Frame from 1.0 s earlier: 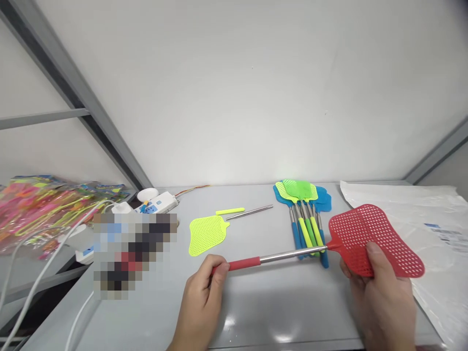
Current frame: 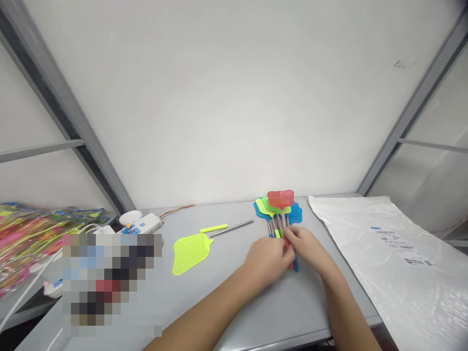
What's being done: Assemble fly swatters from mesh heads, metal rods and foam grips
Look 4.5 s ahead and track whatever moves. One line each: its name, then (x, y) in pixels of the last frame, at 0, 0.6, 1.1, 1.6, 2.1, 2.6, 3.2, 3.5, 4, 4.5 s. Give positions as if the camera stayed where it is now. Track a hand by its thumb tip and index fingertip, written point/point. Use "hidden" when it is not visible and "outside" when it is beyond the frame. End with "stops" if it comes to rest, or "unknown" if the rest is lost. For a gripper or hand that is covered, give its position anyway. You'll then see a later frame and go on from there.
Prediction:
neon yellow mesh swatter head: (191, 252) (191, 252) (191, 252) (191, 252) (186, 255) (188, 257) (206, 253) (189, 253) stops
telescopic metal rod: (233, 228) (233, 228) (233, 228) (233, 228) (233, 228) (233, 228) (226, 223) (218, 218) (199, 225) (210, 232)
neon yellow foam grip: (214, 228) (214, 228) (214, 228) (214, 228) (213, 232) (221, 218) (232, 228) (225, 217) (232, 274) (233, 278)
left hand: (291, 248)/(287, 267) (274, 254)/(277, 248) (277, 258)/(284, 244) (277, 260)/(281, 250) (224, 253)/(222, 252) (219, 251)/(214, 246) (199, 228)/(200, 217) (216, 238)/(221, 243) (204, 229)/(214, 241) (224, 244)/(223, 254)
right hand: (285, 229)/(291, 245) (285, 218)/(291, 229) (285, 225)/(289, 234) (282, 220)/(288, 232) (224, 225)/(229, 231) (223, 221)/(222, 221) (231, 229)/(231, 230) (213, 222)/(213, 230) (217, 275)/(226, 288) (220, 280)/(235, 293)

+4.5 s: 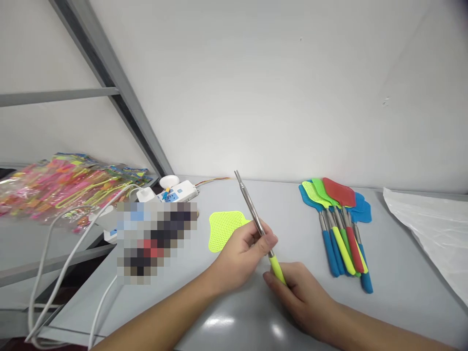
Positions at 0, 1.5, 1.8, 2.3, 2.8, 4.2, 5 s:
neon yellow mesh swatter head: (226, 228) (226, 228) (226, 228) (239, 227) (223, 256) (220, 261) (212, 232)
telescopic metal rod: (254, 214) (271, 236) (268, 232) (282, 220) (267, 222) (269, 259) (269, 257)
neon yellow foam grip: (279, 274) (288, 280) (285, 275) (289, 268) (286, 257) (315, 279) (301, 275)
left hand: (278, 237)/(272, 247) (271, 221)/(275, 238) (267, 219)/(272, 231) (254, 230)/(252, 222) (248, 217)/(246, 228) (251, 225)/(259, 226) (256, 220)/(260, 223)
right hand: (266, 276)/(284, 295) (271, 270)/(289, 291) (269, 269)/(286, 292) (274, 254)/(284, 282) (282, 250)/(277, 265) (304, 277)/(301, 285) (295, 279)/(297, 280)

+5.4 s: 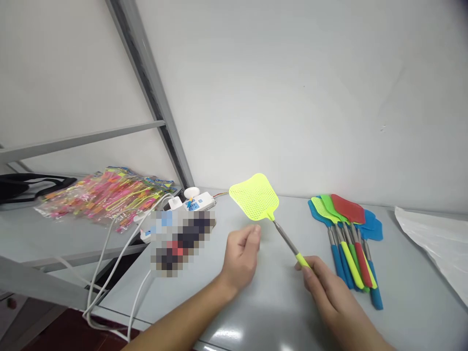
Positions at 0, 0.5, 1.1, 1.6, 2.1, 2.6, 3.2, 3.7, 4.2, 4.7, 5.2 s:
neon yellow mesh swatter head: (255, 197) (248, 210) (235, 213) (263, 264) (272, 266) (209, 207) (304, 180) (252, 142) hidden hidden hidden
telescopic metal rod: (286, 238) (290, 268) (269, 267) outside outside outside outside (301, 280) (285, 263) (281, 248) (278, 229)
neon yellow foam grip: (306, 266) (317, 306) (299, 329) outside outside outside hidden outside outside outside outside
left hand: (255, 229)/(253, 253) (260, 227)/(282, 231) (249, 230)/(268, 240) (281, 299)/(307, 329) (314, 339)/outside (270, 258)/(290, 274) (323, 242)/(341, 261) (338, 309)/(342, 342) (289, 280)/(324, 293) (303, 272)/(309, 305) (275, 197)/(294, 211)
right hand: (304, 268)/(298, 272) (314, 311)/(303, 320) (287, 296)/(277, 318) outside outside outside outside outside outside outside outside

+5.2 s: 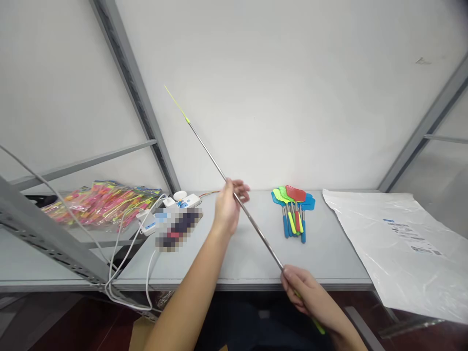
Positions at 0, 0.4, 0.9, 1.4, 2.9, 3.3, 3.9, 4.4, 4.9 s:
neon yellow mesh swatter head: (177, 104) (189, 80) (97, 44) (117, 126) (205, 204) (199, 222) (215, 227) (224, 225) (298, 189)
telescopic metal rod: (236, 196) (244, 178) (222, 170) (223, 190) (281, 234) (270, 244) (275, 244) (262, 243) (312, 207)
neon yellow foam grip: (306, 304) (299, 271) (318, 259) (344, 255) (351, 262) (338, 264) (325, 258) (286, 253) (324, 226)
left hand: (232, 179)/(243, 186) (254, 186)/(260, 197) (238, 178)/(250, 187) (238, 189)/(244, 192) (236, 213)/(248, 207) (211, 224)/(217, 215) (220, 226)/(216, 220) (232, 226)/(228, 218) (251, 230)/(260, 230)
right hand: (284, 267)/(285, 288) (286, 251)/(292, 271) (304, 244)/(304, 256) (327, 246)/(324, 246) (332, 258)/(328, 252) (323, 262)/(319, 253) (314, 259)/(313, 255) (285, 256)/(283, 251) (326, 230)/(323, 226)

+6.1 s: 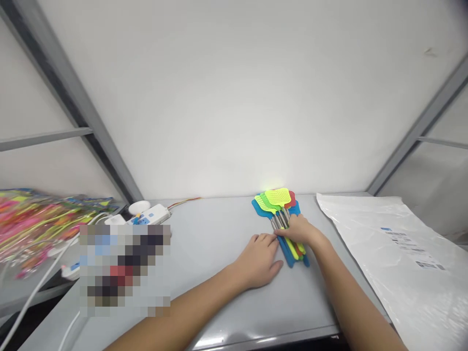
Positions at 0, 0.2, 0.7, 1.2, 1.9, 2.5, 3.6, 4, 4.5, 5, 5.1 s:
red fly swatter: (292, 203) (262, 215) (194, 216) (201, 214) (215, 209) stops
neon yellow mesh swatter head: (276, 197) (251, 204) (190, 220) (187, 218) (191, 217) (191, 217) (185, 221) (191, 224) (213, 240) (225, 249) (225, 249)
telescopic metal rod: (284, 216) (267, 222) (219, 220) (219, 215) (220, 215) (220, 215) (221, 214) (233, 218) (247, 238) (251, 242) (252, 243)
neon yellow foam grip: (296, 242) (288, 248) (236, 224) (236, 214) (242, 213) (242, 213) (242, 212) (258, 214) (282, 227) (287, 235) (288, 239)
bunch of blue and green fly swatters: (280, 221) (263, 228) (217, 224) (216, 219) stops
left hand: (284, 264)/(285, 247) (270, 278)/(269, 267) (220, 241)/(222, 235) (213, 233)/(217, 224) (241, 254)/(244, 237) (243, 250)/(245, 237) (211, 215)/(214, 216) (222, 220)/(225, 220) (243, 240)/(240, 228) (229, 226)/(226, 227) (232, 228)/(230, 227)
right hand: (275, 231)/(288, 225) (266, 243)/(271, 231) (234, 236)/(223, 218) (234, 227)/(227, 215) (241, 257)/(240, 234) (245, 253)/(243, 232) (246, 253)/(243, 234) (257, 235)/(251, 221) (253, 236)/(254, 238) (251, 244)/(252, 243) (252, 246)/(250, 245)

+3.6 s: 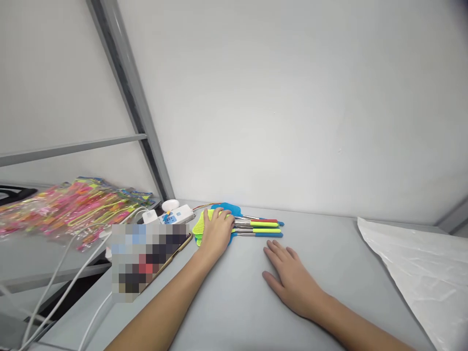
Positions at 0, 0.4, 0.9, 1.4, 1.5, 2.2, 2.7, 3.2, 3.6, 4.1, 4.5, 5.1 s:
red fly swatter: (245, 218) (245, 218) (245, 218) (245, 218) (245, 218) (245, 218) (245, 218) (237, 220) (229, 213) (231, 213) (237, 214) (237, 211)
neon yellow mesh swatter head: (207, 224) (213, 228) (232, 250) (243, 263) (243, 263) (253, 248) (249, 253) (244, 258) (243, 261) (242, 261) stops
telescopic metal rod: (242, 223) (255, 230) (269, 256) (273, 261) (273, 263) (286, 254) (287, 261) (284, 265) (284, 267) stops
neon yellow foam grip: (265, 224) (283, 230) (312, 252) (318, 263) (319, 269) (328, 268) (325, 270) (324, 273) (322, 273) stops
bunch of blue and green fly swatters: (238, 226) (238, 226) (238, 226) (238, 226) (238, 226) (238, 226) (238, 226) (244, 227) (243, 225) (246, 224) (252, 230) (255, 228)
left hand: (232, 222)/(236, 224) (243, 230)/(247, 230) (264, 258)/(262, 243) (250, 238)/(247, 239) (253, 241)/(251, 240) (260, 276)/(257, 236) (228, 223)/(235, 220) (238, 240)/(239, 221) (242, 236)/(238, 216) (260, 241)/(258, 217) (266, 247)/(267, 223) (270, 243)/(271, 222)
right hand: (266, 273)/(264, 249) (281, 256)/(275, 238) (276, 256)/(276, 257) (273, 264)/(273, 263) (274, 266)/(271, 265) (283, 255)/(279, 259) (281, 261)/(275, 263) (277, 266)/(271, 267) (275, 268)/(271, 270) stops

